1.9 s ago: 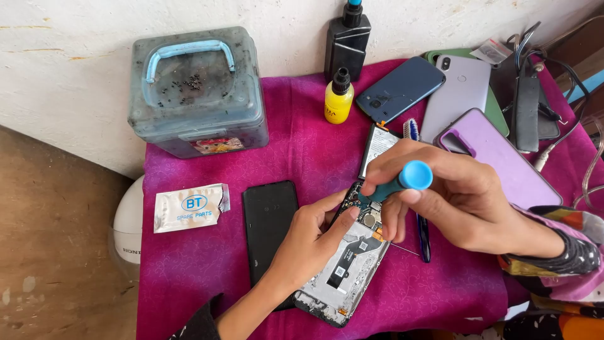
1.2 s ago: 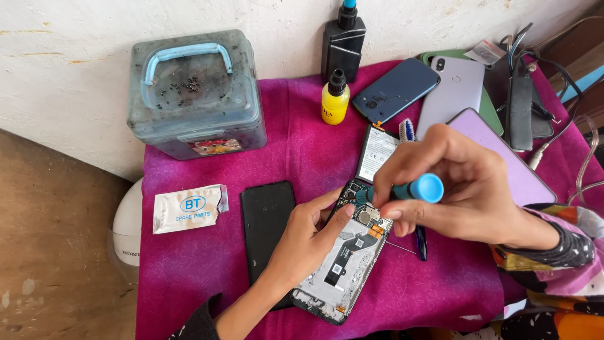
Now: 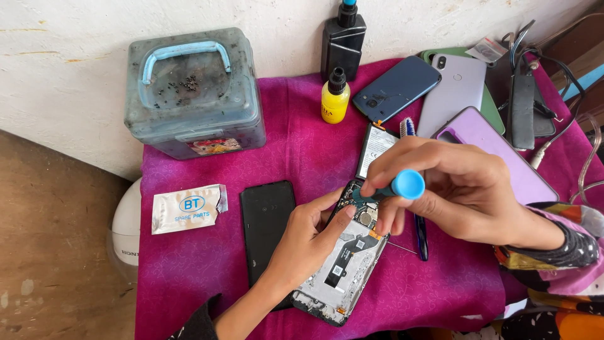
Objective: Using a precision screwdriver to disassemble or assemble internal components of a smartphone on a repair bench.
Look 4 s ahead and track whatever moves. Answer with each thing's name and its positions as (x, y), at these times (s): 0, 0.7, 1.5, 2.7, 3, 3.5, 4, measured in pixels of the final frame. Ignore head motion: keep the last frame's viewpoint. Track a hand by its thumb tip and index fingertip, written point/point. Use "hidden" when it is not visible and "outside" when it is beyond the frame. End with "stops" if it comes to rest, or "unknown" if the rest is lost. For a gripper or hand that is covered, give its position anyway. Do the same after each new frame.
right hand: (403, 194)/(380, 184) (414, 202)/(393, 187) (402, 215)/(412, 186) (396, 202)/(381, 189) (387, 211)/(383, 193) (390, 215)/(382, 195) (390, 213)/(385, 191)

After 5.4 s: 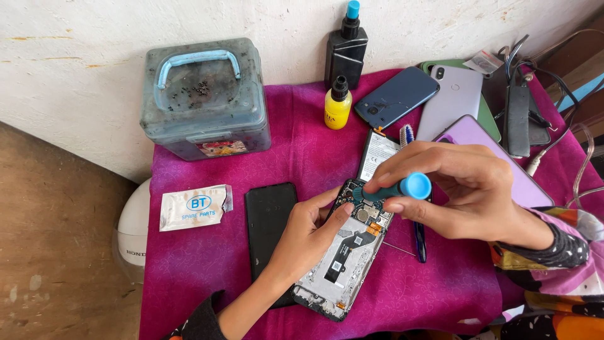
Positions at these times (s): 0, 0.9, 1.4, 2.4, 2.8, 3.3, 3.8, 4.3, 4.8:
blue precision screwdriver: (388, 191) (332, 115) (250, 76) (256, 62) (374, 96) (428, 147) (429, 158) (426, 162) (431, 169)
left hand: (352, 206)/(365, 191) (339, 198)/(351, 186) (334, 195)/(348, 189) (336, 196)/(349, 189) (341, 201)/(340, 178) (355, 209)/(356, 185) (360, 209)/(361, 208) (359, 209)/(360, 206) (355, 206)/(355, 212)
right hand: (387, 208)/(383, 182) (359, 117)/(360, 105) (274, 76)/(271, 65) (281, 59)/(280, 49) (407, 74)/(403, 73) (462, 124)/(455, 122) (464, 141)/(454, 137) (458, 145)/(449, 141) (466, 154)/(458, 147)

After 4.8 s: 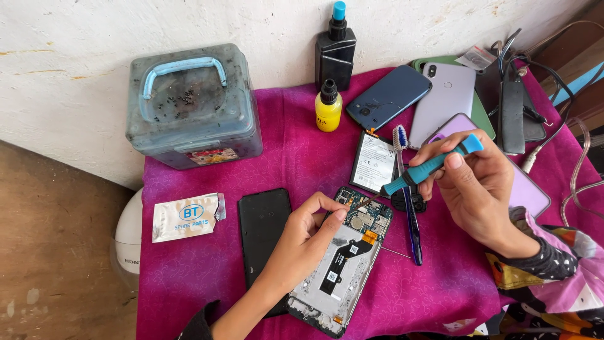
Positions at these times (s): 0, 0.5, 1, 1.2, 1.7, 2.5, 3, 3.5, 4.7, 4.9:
left hand: (343, 213)/(344, 219) (344, 214)/(343, 221) (344, 214)/(345, 218) (345, 215)/(347, 219) (346, 214)/(347, 219) (346, 219)/(329, 200) (346, 217)/(345, 184) (346, 216)/(348, 190) stops
right hand: (453, 158)/(445, 151) (448, 162)/(442, 155) (451, 161)/(444, 153) (451, 161)/(443, 154) (449, 159)/(441, 153) (463, 167)/(463, 162) (462, 167)/(460, 162) (444, 172)/(463, 163) (437, 180)/(454, 176) (437, 181)/(455, 177)

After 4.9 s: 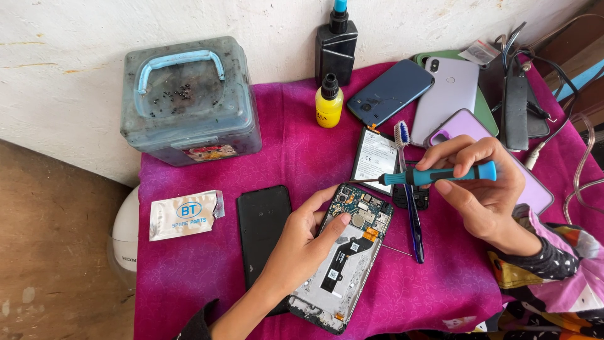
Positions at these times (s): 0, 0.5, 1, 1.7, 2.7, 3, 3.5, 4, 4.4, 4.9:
blue precision screwdriver: (422, 177) (421, 180) (422, 184) (425, 183) (427, 182) (427, 182) (404, 162) (393, 157) (401, 152) (400, 147)
left hand: (348, 216)/(349, 189) (347, 215)/(345, 180) (347, 215)/(347, 174) (349, 216)/(349, 176) stops
right hand: (441, 178)/(459, 175) (440, 182)/(460, 180) (441, 184)/(463, 185) (447, 185)/(467, 184) (450, 183)/(469, 181) (450, 184)/(467, 181) (404, 172)/(406, 147) (386, 167)/(394, 142) (399, 158)/(408, 134) (400, 147)/(410, 131)

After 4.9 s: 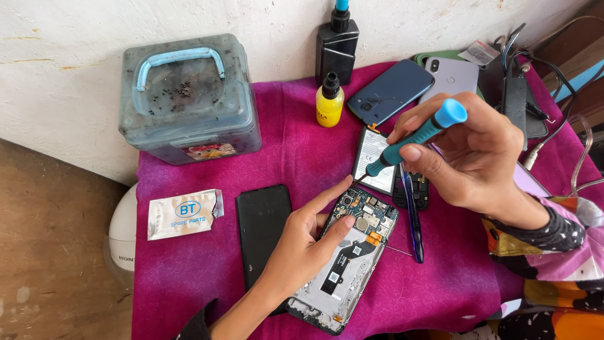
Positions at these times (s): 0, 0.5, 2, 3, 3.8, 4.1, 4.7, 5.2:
blue precision screwdriver: (405, 146) (400, 150) (395, 122) (393, 126) (396, 125) (400, 129) (409, 144) (415, 145)
left hand: (353, 220)/(354, 177) (354, 219)/(353, 177) (352, 219)/(353, 178) (353, 218)/(355, 178) (354, 219)/(355, 179) (352, 219)/(354, 179) (343, 208)/(354, 183) (332, 199)/(344, 176)
right hand: (405, 146)/(415, 131) (400, 153)/(411, 135) (400, 95)/(409, 102) (397, 100)/(404, 107) (400, 101)/(410, 106) (406, 107)/(421, 102) (419, 128)/(443, 121) (430, 126)/(444, 118)

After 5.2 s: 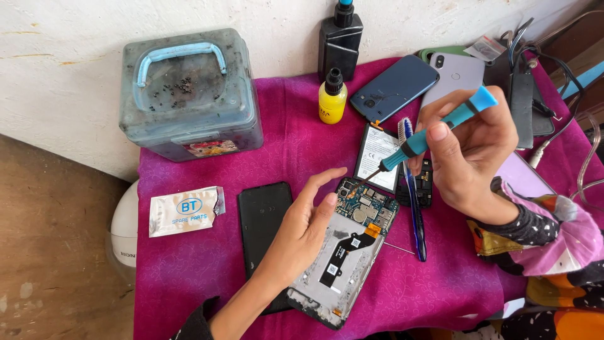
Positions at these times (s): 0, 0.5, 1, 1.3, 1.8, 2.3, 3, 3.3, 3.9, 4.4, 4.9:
blue precision screwdriver: (420, 142) (413, 149) (411, 153) (411, 155) (420, 157) (389, 207) (390, 160) (386, 168) (378, 172) (374, 173) (369, 178)
left hand: (334, 196)/(347, 173) (350, 212)/(354, 204) (346, 203)/(348, 211) (345, 203)/(349, 210) (348, 205)/(349, 216) (344, 200)/(349, 213) (358, 217)/(349, 179) (358, 219)/(360, 206) (355, 217)/(358, 211) (351, 215)/(351, 220) (349, 217)/(350, 223)
right hand: (436, 123)/(450, 114) (425, 131)/(438, 126) (423, 136)/(439, 126) (423, 139)/(446, 134) (440, 141)/(441, 130) (363, 209)/(349, 204) (361, 177)/(359, 173) (358, 184)/(352, 180) (356, 186)/(350, 182) stops

